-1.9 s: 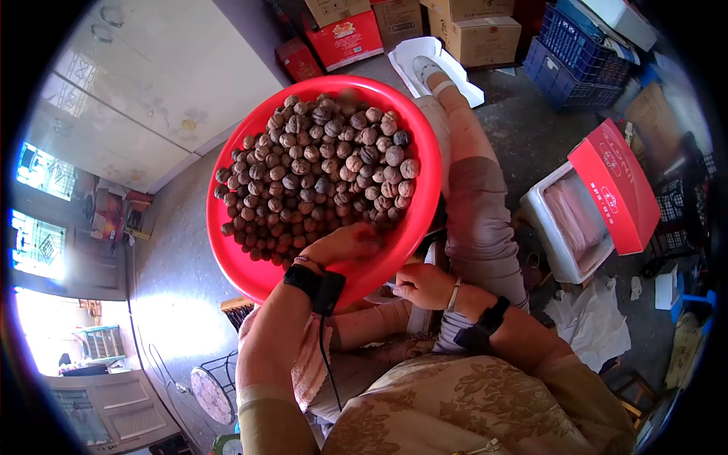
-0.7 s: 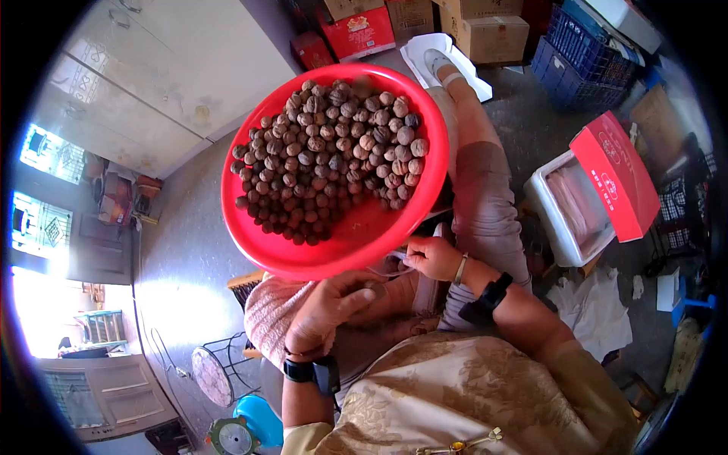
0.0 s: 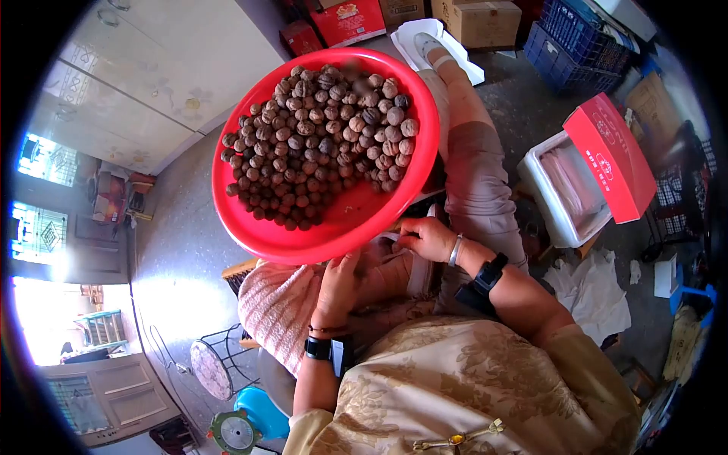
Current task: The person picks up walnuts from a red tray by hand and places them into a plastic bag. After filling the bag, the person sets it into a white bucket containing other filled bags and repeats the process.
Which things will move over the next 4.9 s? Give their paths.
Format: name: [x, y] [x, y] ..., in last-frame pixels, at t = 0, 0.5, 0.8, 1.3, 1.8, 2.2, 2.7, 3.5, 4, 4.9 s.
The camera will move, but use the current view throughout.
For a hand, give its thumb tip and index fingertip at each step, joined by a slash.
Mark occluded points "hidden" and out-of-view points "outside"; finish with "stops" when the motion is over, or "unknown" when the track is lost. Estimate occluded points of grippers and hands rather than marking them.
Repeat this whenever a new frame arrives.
left hand: [359, 251]/[362, 242] [371, 253]/[373, 244] [374, 253]/[376, 246] [390, 234]/[394, 228] [384, 129]/[381, 114] [397, 117]/[402, 96] [387, 120]/[387, 103] [383, 127]/[383, 119] [399, 146]/[401, 127] [397, 154]/[394, 134]

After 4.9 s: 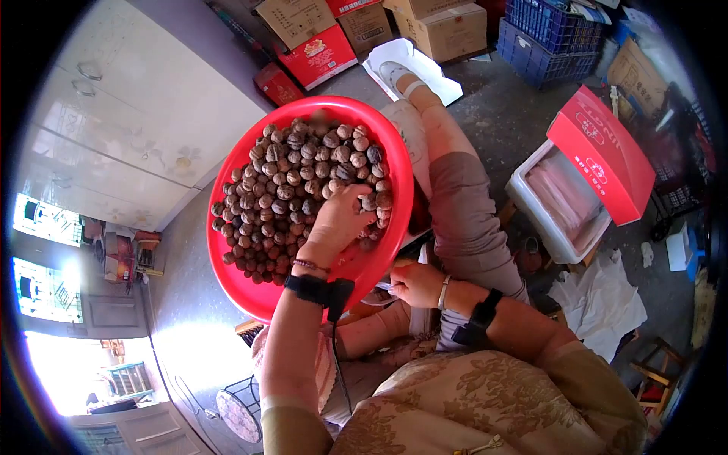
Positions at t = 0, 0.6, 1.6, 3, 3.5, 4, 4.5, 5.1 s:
light brown walnut: [367, 202] [347, 221] hidden hidden hidden hidden hidden hidden
left hand: [372, 210]/[367, 190] [349, 228]/[344, 214] [378, 311]/[370, 296] [369, 311]/[362, 300] [367, 327]/[365, 311] [332, 248]/[333, 239] [366, 232]/[354, 236] [348, 226]/[348, 221]

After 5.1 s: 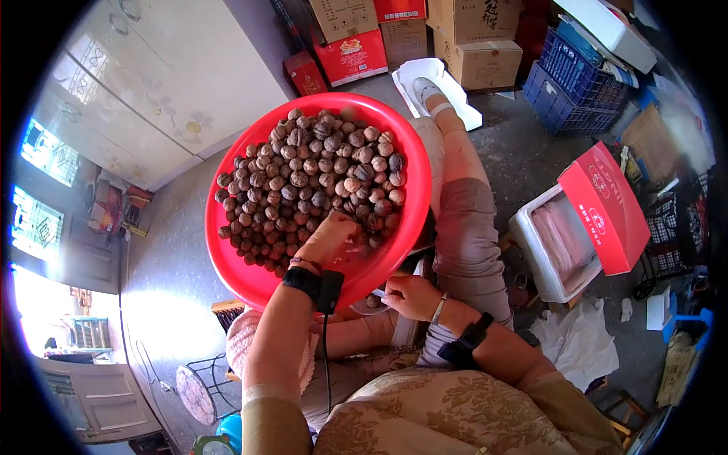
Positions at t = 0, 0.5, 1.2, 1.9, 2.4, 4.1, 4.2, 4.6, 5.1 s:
clear plastic zip bag of walnuts: [370, 304] [370, 303] [371, 303] [372, 301] [371, 303] [369, 303] [369, 305] [367, 309] [367, 325]
handful of brown walnuts: hidden hidden [371, 237] [333, 269] [359, 331] hidden hidden hidden hidden
left hand: [356, 226]/[356, 221] [370, 220]/[371, 227] [374, 226]/[371, 233] [324, 257]/[335, 261] [352, 327]/[357, 322] [335, 293]/[338, 288] [347, 295]/[345, 288] [343, 302]/[335, 285] [351, 315]/[354, 301]
right hand: [384, 298]/[393, 291] [387, 296]/[391, 291] [386, 295]/[392, 291] [385, 295]/[390, 291] [386, 299]/[392, 295] [386, 297]/[392, 296] [386, 299]/[391, 297] [386, 296]/[390, 298] [381, 305]/[384, 307]

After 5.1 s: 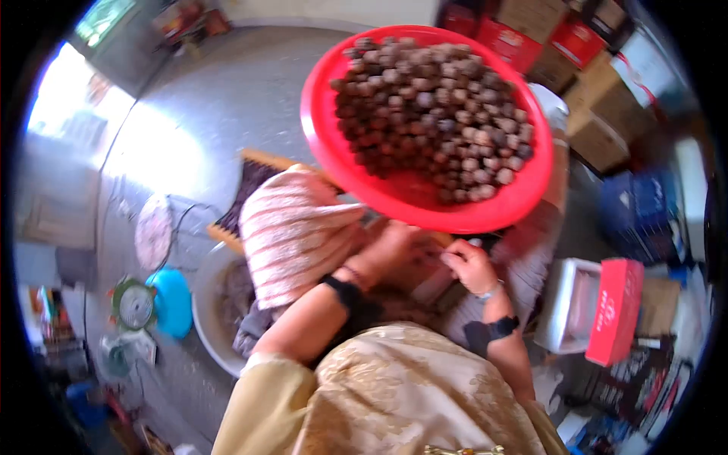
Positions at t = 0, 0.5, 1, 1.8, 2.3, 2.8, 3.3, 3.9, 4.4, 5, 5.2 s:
clear plastic zip bag of walnuts: [423, 262] [421, 283] [173, 269] [269, 309] [292, 314] [295, 307] [303, 306] [304, 312] hidden hidden hidden
left hand: [430, 243]/[440, 232] [385, 270]/[393, 262] [149, 265]/[156, 256] [251, 319]/[257, 312] [272, 322]/[271, 319] [289, 320]/[279, 296] [291, 314]/[291, 292] [305, 329]/[312, 310] [305, 329]/[308, 308] [268, 278]/[271, 276] [240, 240]/[247, 239]

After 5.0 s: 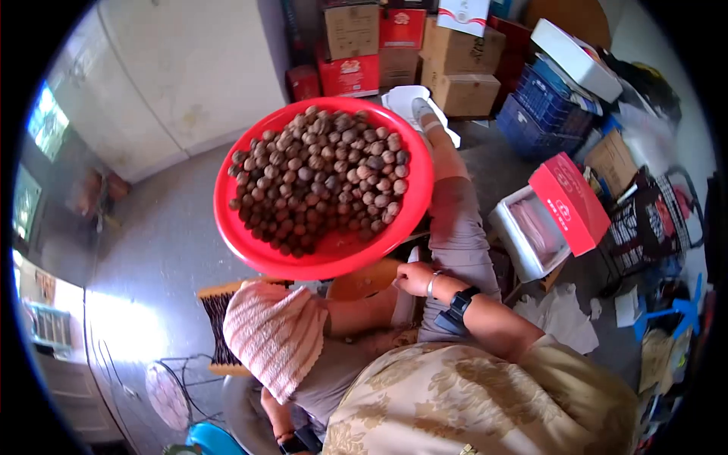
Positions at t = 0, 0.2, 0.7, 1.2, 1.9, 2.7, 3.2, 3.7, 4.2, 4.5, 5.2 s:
clear plastic zip bag: hidden hidden hidden hidden [504, 218] [395, 312] [373, 292] [379, 285] stops
left hand: [277, 381]/[279, 378] [236, 361]/[241, 358] [271, 296]/[264, 291] [275, 296]/[265, 291] [283, 302]/[268, 289] [387, 302]/[376, 279] [349, 298]/[354, 283] [356, 302]/[361, 286] [363, 244]/[361, 237] [380, 219]/[382, 207] [387, 204]/[382, 194]
right hand: [398, 279]/[399, 276] [396, 277]/[400, 275] [462, 224]/[465, 225] [541, 225]/[543, 225] [510, 230]/[512, 229] [389, 304]/[384, 298] [390, 277]/[393, 276] stops

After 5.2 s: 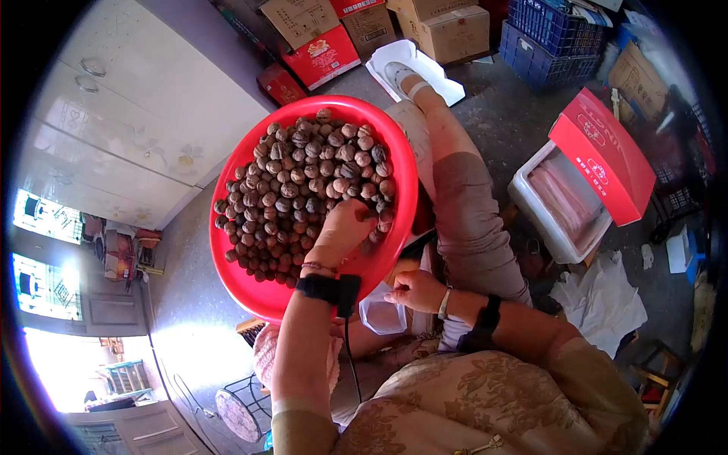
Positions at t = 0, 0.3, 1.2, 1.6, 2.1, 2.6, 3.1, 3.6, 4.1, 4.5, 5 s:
clear plastic zip bag: [383, 312] [383, 310] [385, 310] [384, 307] [386, 299] [388, 298] [388, 298] [388, 306] [383, 303] [380, 308] [376, 310]
dark brown walnut: [367, 213] [363, 254] hidden hidden hidden hidden hidden hidden hidden hidden hidden
brown walnut: hidden hidden hidden hidden [382, 219] [370, 218] [356, 289] hidden hidden hidden hidden
left hand: [371, 219]/[366, 206] [357, 257]/[356, 246] [365, 315]/[361, 300] [360, 244]/[362, 231] [385, 223]/[389, 206] [379, 225]/[375, 216] [354, 295]/[354, 275] [382, 319]/[374, 297] [370, 304]/[362, 295] [368, 314]/[359, 295] [350, 304]/[349, 310]

